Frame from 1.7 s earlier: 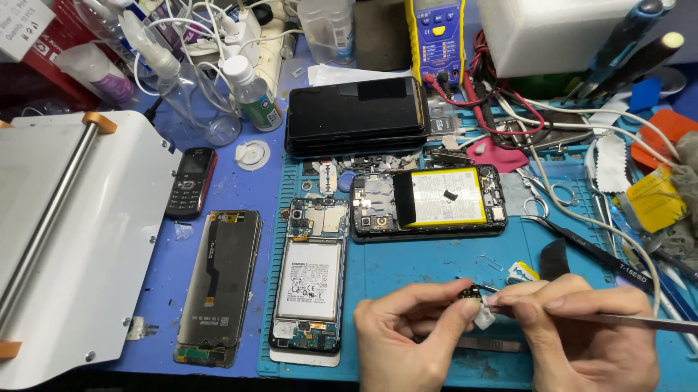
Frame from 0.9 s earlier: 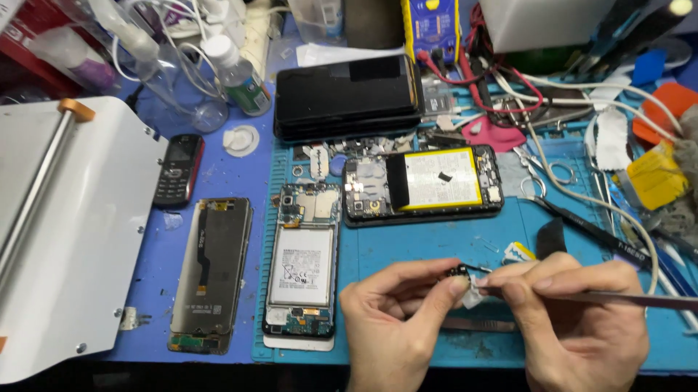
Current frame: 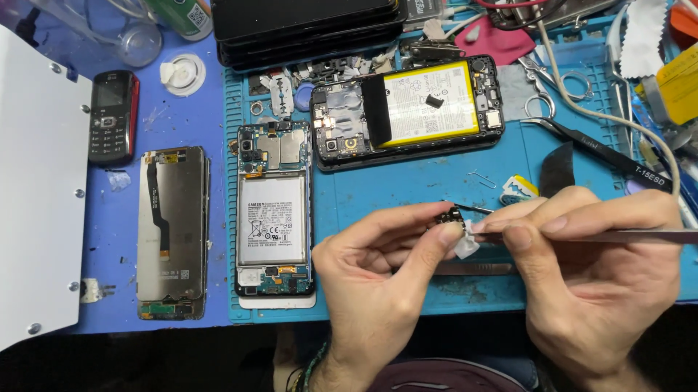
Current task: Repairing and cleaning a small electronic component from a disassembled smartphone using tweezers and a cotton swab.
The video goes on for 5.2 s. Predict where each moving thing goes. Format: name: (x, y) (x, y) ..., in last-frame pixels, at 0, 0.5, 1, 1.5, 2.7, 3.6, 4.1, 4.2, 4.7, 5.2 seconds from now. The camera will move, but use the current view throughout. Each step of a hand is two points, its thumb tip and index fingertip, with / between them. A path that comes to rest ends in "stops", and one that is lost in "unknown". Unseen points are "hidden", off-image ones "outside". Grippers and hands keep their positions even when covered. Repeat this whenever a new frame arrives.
straight metal tweezers: (598, 236) (592, 231) (589, 237) (589, 244) (593, 241) (589, 251) (593, 248) (593, 249) (591, 250) (596, 246)
right hand: (510, 230)/(582, 219) (539, 218)/(583, 216) (530, 224)/(574, 226) (517, 228)/(564, 224) (529, 227)/(586, 222) (531, 230)/(573, 227) (521, 231)/(582, 225) (521, 231)/(574, 225) (519, 230)/(583, 224) (525, 226)/(577, 225)

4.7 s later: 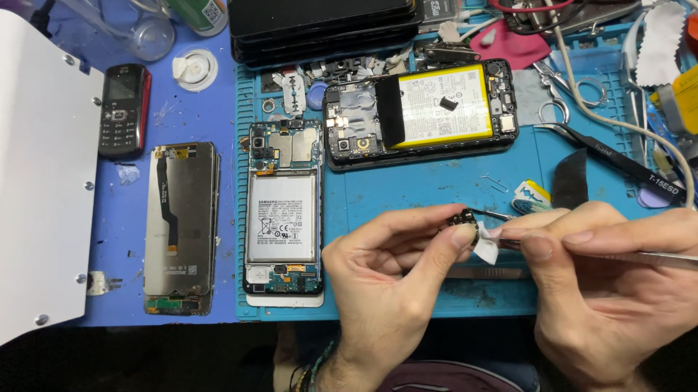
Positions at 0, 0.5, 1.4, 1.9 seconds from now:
straight metal tweezers: (609, 256) (613, 252) (612, 261) (634, 271)
small white cleaning wipe: (486, 245) (492, 247) (486, 251) (484, 260)
left hand: (467, 245)/(459, 217) (471, 247)/(465, 220) (467, 250)/(461, 222) (466, 256)/(457, 231)
right hand: (534, 234)/(601, 229) (539, 230)/(595, 230) (532, 239)/(607, 237) (526, 254)/(590, 245)

